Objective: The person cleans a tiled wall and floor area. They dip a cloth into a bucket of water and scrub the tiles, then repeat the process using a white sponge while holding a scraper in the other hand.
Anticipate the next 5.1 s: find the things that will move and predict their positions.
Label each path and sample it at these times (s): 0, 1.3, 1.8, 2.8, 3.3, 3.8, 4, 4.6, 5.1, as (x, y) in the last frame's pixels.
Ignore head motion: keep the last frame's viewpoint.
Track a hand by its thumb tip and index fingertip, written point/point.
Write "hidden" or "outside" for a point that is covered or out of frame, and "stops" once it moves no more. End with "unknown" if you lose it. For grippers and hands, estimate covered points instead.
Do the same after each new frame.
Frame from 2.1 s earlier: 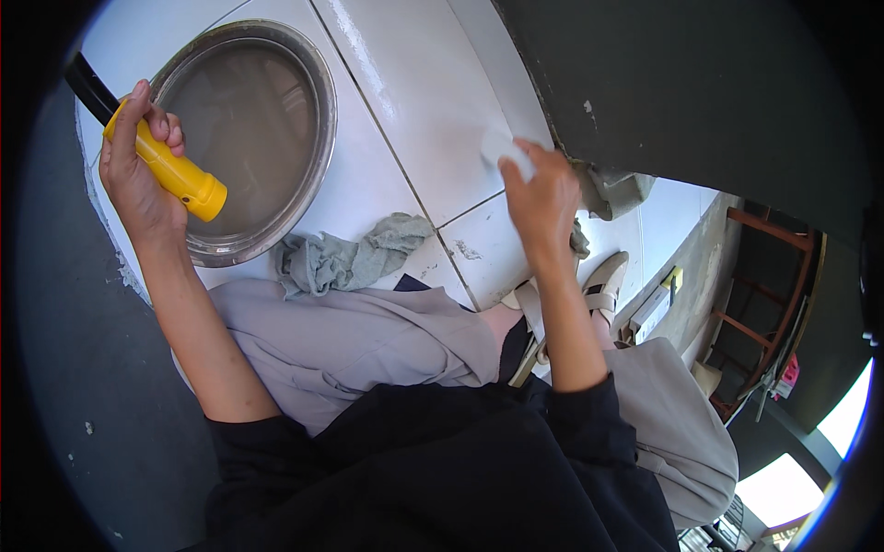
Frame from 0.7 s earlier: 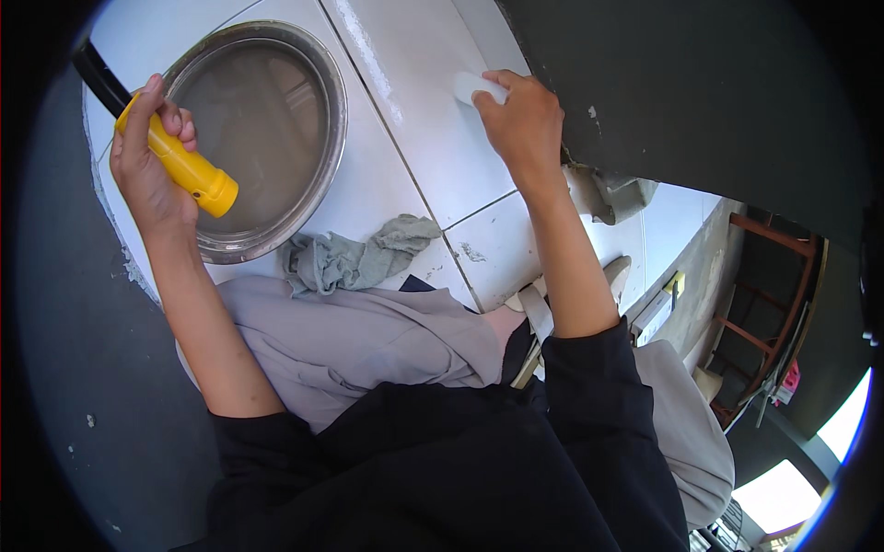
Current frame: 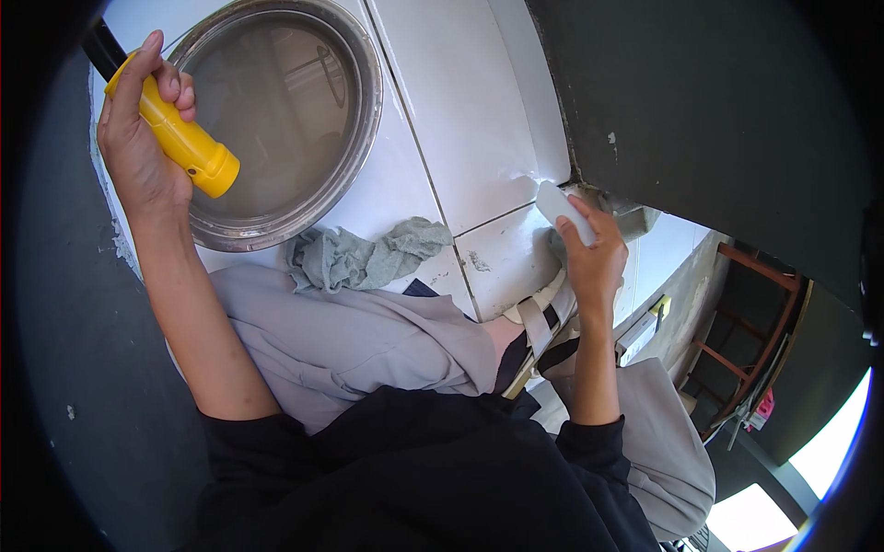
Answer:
yellow and black scraper: (122, 73) (124, 70) (124, 71) (133, 62) (130, 66) (132, 65) (133, 64) (136, 62) (145, 59)
white sponge block: (564, 211) (550, 203) (539, 204) (492, 228) (495, 224) (489, 219) (483, 219) (466, 176) (445, 146)
right hand: (566, 221)/(575, 199) (548, 223)/(553, 200) (542, 224)/(547, 198) (494, 249)/(496, 221) (501, 247)/(504, 212) (495, 244)/(502, 212) (484, 241)/(492, 210) (478, 186)/(482, 165) (462, 154)/(462, 132)

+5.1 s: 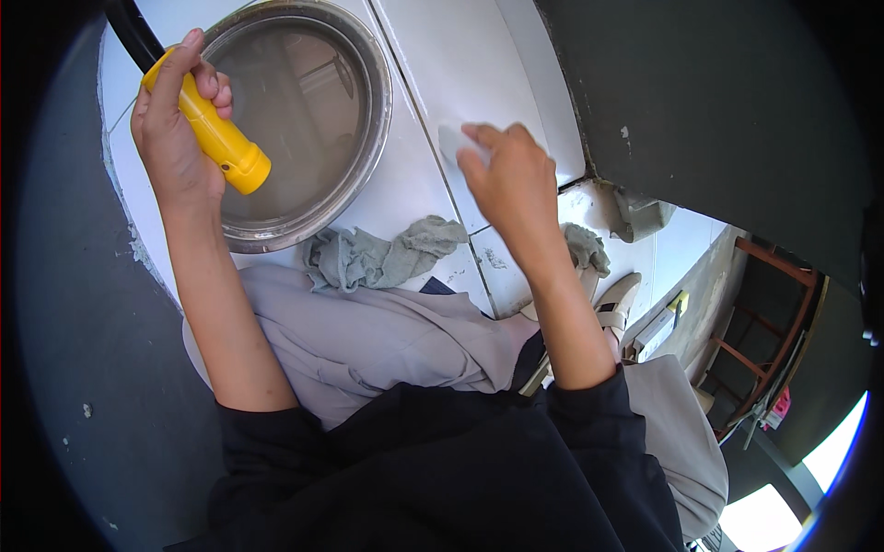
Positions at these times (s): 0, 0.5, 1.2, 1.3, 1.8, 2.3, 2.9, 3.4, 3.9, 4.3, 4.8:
yellow and black scraper: (157, 68) (156, 70) (150, 68) (152, 77) (144, 111) (125, 136) (133, 147) (133, 130) stops
white sponge block: (459, 145) (456, 178) (462, 119) (463, 126) (401, 217) stops
small grey cloth: (584, 248) (584, 248) (584, 248) (584, 248) (584, 248) (583, 222) (297, 113) (280, 101) (271, 128) (264, 120) (383, 3)
left hand: (196, 44)/(202, 57) (194, 41)/(196, 54) (191, 34)/(192, 51) (190, 42)/(190, 60) (180, 75)/(182, 90) (158, 94)/(162, 114) (162, 117)/(165, 133) (165, 98)/(170, 115) unknown
right hand: (475, 153)/(475, 131) (470, 186)/(470, 166) (470, 129)/(476, 109) (464, 144)/(479, 116) (455, 215)/(483, 172) (570, 224)/(578, 219) (305, 133)/(293, 91) (296, 97)/(286, 79) (271, 133)/(281, 122) (266, 126)/(285, 126) (256, 123)/(283, 139)

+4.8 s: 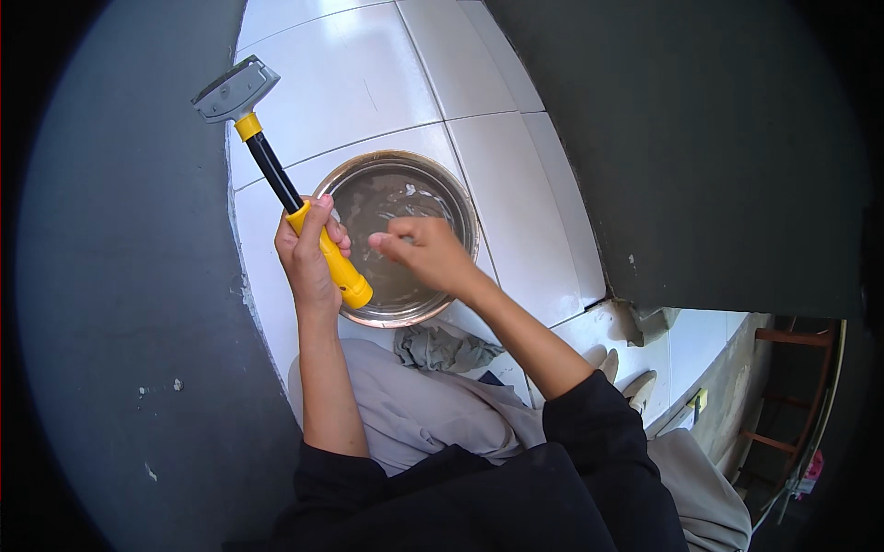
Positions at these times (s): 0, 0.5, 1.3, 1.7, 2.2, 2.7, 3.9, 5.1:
small grey cloth: (465, 165) (528, 116) (541, 206) (564, 280) (543, 317) (519, 350) (429, 230) (411, 234)
right hand: (381, 238)/(395, 253) (526, 129)/(523, 111) (552, 221)/(532, 212) (577, 297)/(560, 287) (541, 332)/(535, 313) (520, 356)/(512, 341) (422, 222)/(419, 199) (420, 236)/(408, 224)

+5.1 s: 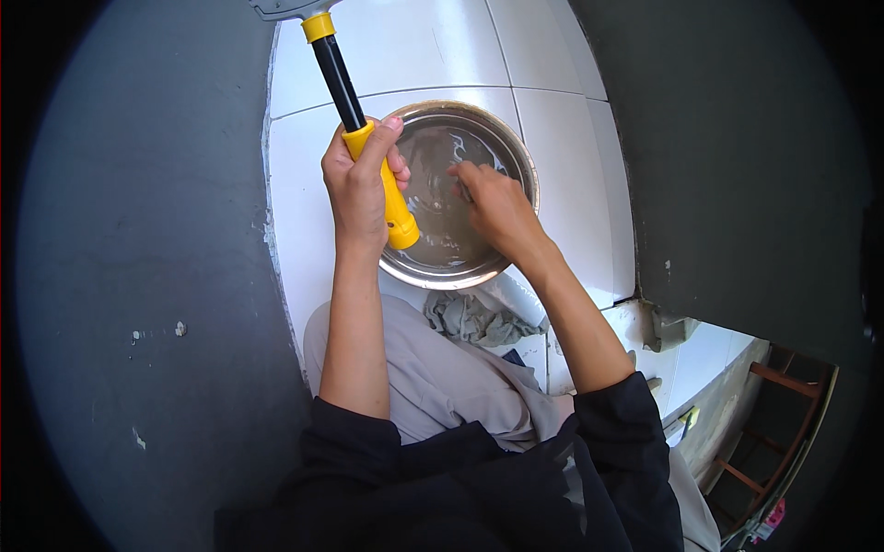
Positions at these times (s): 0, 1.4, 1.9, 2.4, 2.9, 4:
small grey cloth: (466, 190) hidden hidden (469, 152) (470, 138) (421, 177)
right hand: (470, 195)/(459, 181) (439, 174)/(431, 176) (453, 204)/(440, 184) (441, 149)/(445, 148) (488, 107)/(460, 104) (413, 171)/(422, 181)

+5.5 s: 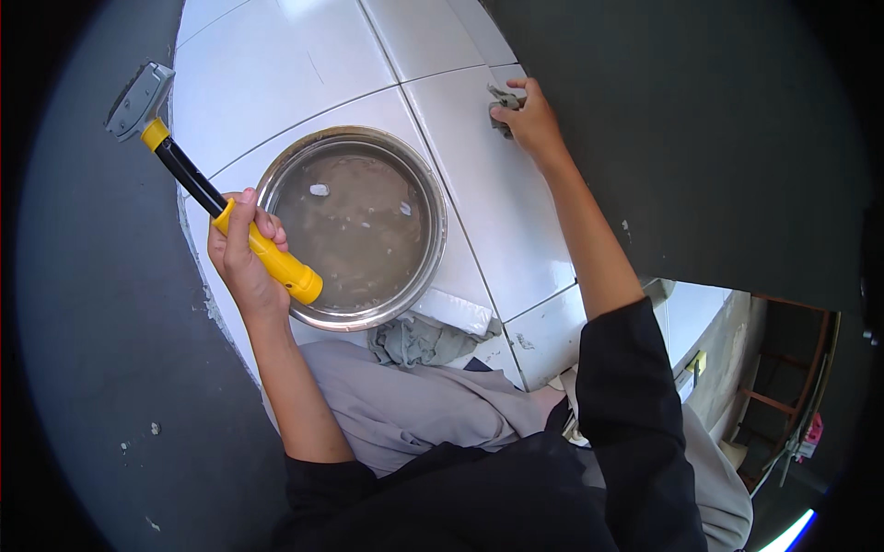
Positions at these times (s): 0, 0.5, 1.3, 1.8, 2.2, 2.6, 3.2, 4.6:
small grey cloth: (506, 109) (411, 87) (538, 282) (459, 80) (493, 216) (525, 313) (466, 58) (468, 25)
right hand: (502, 106)/(499, 91) (431, 111)/(416, 92) (539, 290)/(520, 274) (480, 89)/(464, 78) (520, 231)/(499, 221) (550, 318)/(532, 311) (485, 60)/(468, 52) (483, 28)/(472, 16)

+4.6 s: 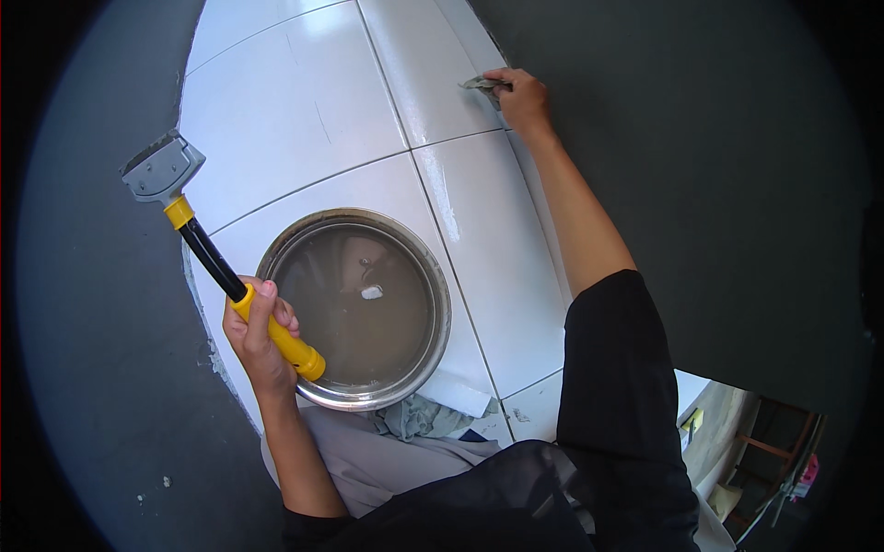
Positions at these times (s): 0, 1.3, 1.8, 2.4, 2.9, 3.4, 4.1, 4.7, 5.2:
small grey cloth: (485, 87) (534, 187) (579, 322) (509, 145) (386, 103) (348, 197) (496, 351) (559, 336) (532, 248)
right hand: (500, 91)/(490, 77) (548, 194)/(529, 184) (590, 332)/(574, 324) (517, 149)/(516, 130) (398, 120)/(386, 101) (392, 201)/(356, 201) (525, 368)/(495, 362) (571, 327)/(556, 325) (534, 259)/(532, 246)

